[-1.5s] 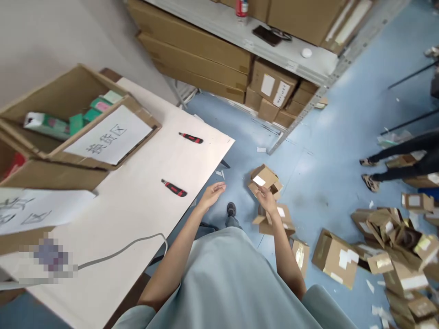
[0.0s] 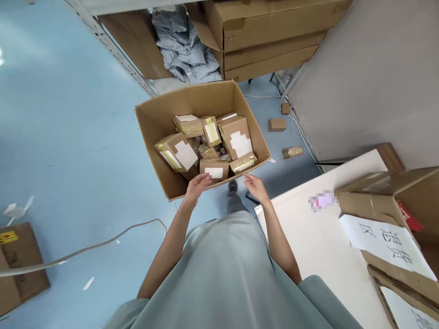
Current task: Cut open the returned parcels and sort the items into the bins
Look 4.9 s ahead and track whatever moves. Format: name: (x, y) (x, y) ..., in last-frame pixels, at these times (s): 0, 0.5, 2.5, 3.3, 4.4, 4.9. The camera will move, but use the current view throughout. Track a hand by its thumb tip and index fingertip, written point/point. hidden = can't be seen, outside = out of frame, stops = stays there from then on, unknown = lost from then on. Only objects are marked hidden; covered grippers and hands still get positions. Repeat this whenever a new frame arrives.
large parcel with yellow tape: (236, 137) (236, 137) (231, 132) (244, 122) (330, 280) (353, 278)
left hand: (212, 176)/(211, 175) (225, 137)/(219, 129) (217, 134)/(220, 133) (215, 127)/(211, 123) (341, 302)/(351, 300) (316, 273)/(321, 268)
right hand: (242, 179)/(240, 175) (244, 140)/(243, 140) unknown

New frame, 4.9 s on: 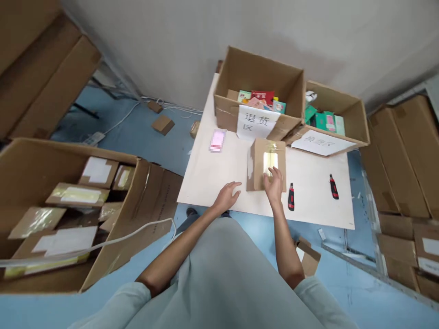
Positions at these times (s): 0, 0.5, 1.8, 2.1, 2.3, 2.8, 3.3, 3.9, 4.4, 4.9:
small parcel with yellow tape: (51, 251) (51, 251) (74, 230) (70, 234) (67, 237) (70, 232) (80, 229) (49, 212) (221, 181) (242, 176)
left hand: (238, 191)/(242, 184) (122, 209)/(124, 202) (65, 237)/(74, 228) unknown
right hand: (265, 174)/(266, 169) (155, 192)/(158, 188) (94, 233)/(94, 234) (97, 228)/(97, 229) (99, 224)/(98, 225) (118, 222)/(116, 223) (109, 222)/(109, 222) (107, 221)/(107, 211) (222, 190)/(224, 178) (207, 192)/(207, 186)

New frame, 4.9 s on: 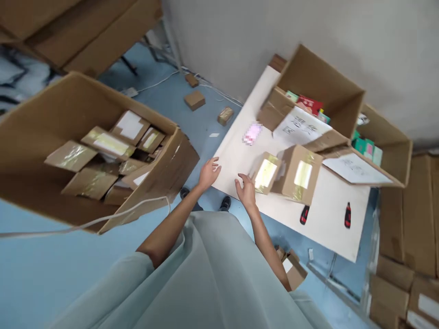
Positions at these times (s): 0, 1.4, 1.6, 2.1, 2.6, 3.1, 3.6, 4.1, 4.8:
large parcel with yellow tape: (298, 175) (298, 175) (298, 175) (298, 175) (298, 175) (298, 175) (298, 175) (332, 187) (354, 193)
small parcel with yellow tape: (266, 173) (266, 173) (266, 173) (266, 173) (266, 173) (266, 173) (266, 173) (300, 184) (322, 185)
long parcel with clear tape: (91, 181) (99, 187) (97, 186) (98, 168) (197, 136) (245, 167) (253, 170) (278, 174) (297, 174)
left hand: (219, 167)/(220, 158) (84, 186)/(87, 182) (81, 182)/(85, 181) (53, 166)/(59, 163) (167, 140)/(171, 131) (237, 179)/(231, 164) (246, 178)/(244, 167) (276, 184)/(271, 171) (300, 182)/(298, 161)
right hand: (236, 180)/(235, 174) (125, 173)/(127, 174) (111, 174)/(112, 175) (98, 169)/(105, 167) (193, 158)/(200, 150) (250, 195)/(251, 188) (257, 201)/(261, 191) (295, 206)/(307, 194) (325, 209)/(327, 202)

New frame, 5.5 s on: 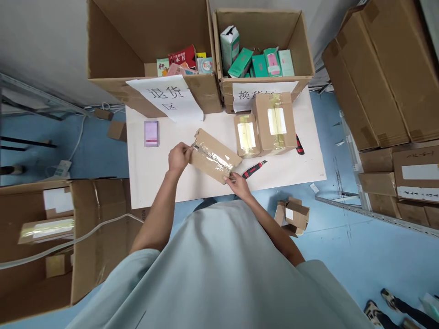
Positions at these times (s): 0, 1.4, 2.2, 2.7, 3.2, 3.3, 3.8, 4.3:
long parcel with clear tape: (214, 157) (197, 171) (193, 180) (194, 162) (193, 164) (193, 170) (199, 175) (207, 170)
left hand: (190, 149)/(189, 150) (176, 193)/(178, 192) (169, 201)/(174, 188) (170, 172)/(170, 166) (170, 181)/(166, 170) (169, 189)/(167, 177) (180, 192)/(177, 189) (189, 183)/(188, 178)
right hand: (223, 178)/(223, 175) (211, 188)/(216, 190) (207, 194)/(217, 185) (207, 161)/(216, 157) (209, 170)/(216, 170) (210, 178)/(218, 178) (226, 182)/(225, 182) (232, 175)/(235, 175)

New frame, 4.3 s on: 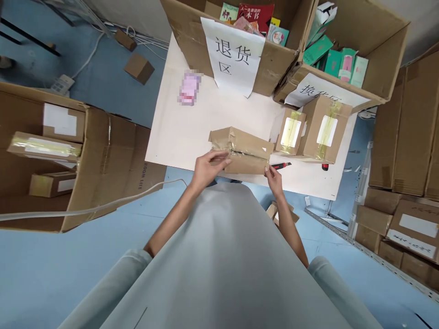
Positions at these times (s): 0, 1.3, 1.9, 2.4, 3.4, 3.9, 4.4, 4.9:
long parcel with clear tape: (241, 153) (218, 149) (216, 147) (216, 147) (226, 149) stops
red and black utility knife: (280, 165) (280, 165) (280, 165) (280, 165) (265, 173) (227, 151) (212, 149) (208, 148)
left hand: (229, 159)/(226, 153) (195, 152)/(194, 144) (270, 150)/(268, 137) (281, 144)/(278, 141) (200, 151)/(201, 145) (203, 150)/(207, 143) stops
right hand: (264, 167)/(261, 167) (239, 158)/(239, 154) (296, 153)/(309, 150) (302, 158)/(313, 151) (266, 169)/(271, 169) (228, 153)/(233, 151) (219, 154)/(223, 151) (221, 152)/(221, 152)

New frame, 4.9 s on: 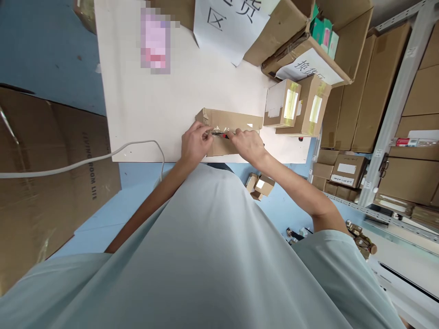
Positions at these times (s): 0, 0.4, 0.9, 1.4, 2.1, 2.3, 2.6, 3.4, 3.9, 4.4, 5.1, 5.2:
red and black utility knife: (224, 134) (273, 139) (267, 139) (270, 146) (266, 144) (267, 145) (264, 148) (267, 146) (266, 148) (265, 149) (256, 152) (249, 152)
left hand: (209, 134)/(214, 129) (209, 135)/(213, 129) (247, 136)/(245, 126) (255, 136)/(254, 124) (254, 136)/(253, 126) (253, 136)/(252, 127) (252, 136)/(251, 127) (254, 140)/(255, 126) (253, 141)/(252, 125) (253, 136)/(250, 126) (229, 128)/(218, 115) (227, 132)/(215, 115)
right hand: (238, 137)/(231, 136) (269, 138)/(265, 140) (269, 139)/(262, 139) (270, 150)/(264, 139) (267, 152)/(262, 139) (267, 155)/(262, 142) (264, 155)/(260, 144) (268, 152)/(262, 142) (266, 159)/(261, 144) (265, 160)/(260, 144) (257, 157)/(253, 144) (250, 157)/(246, 142)

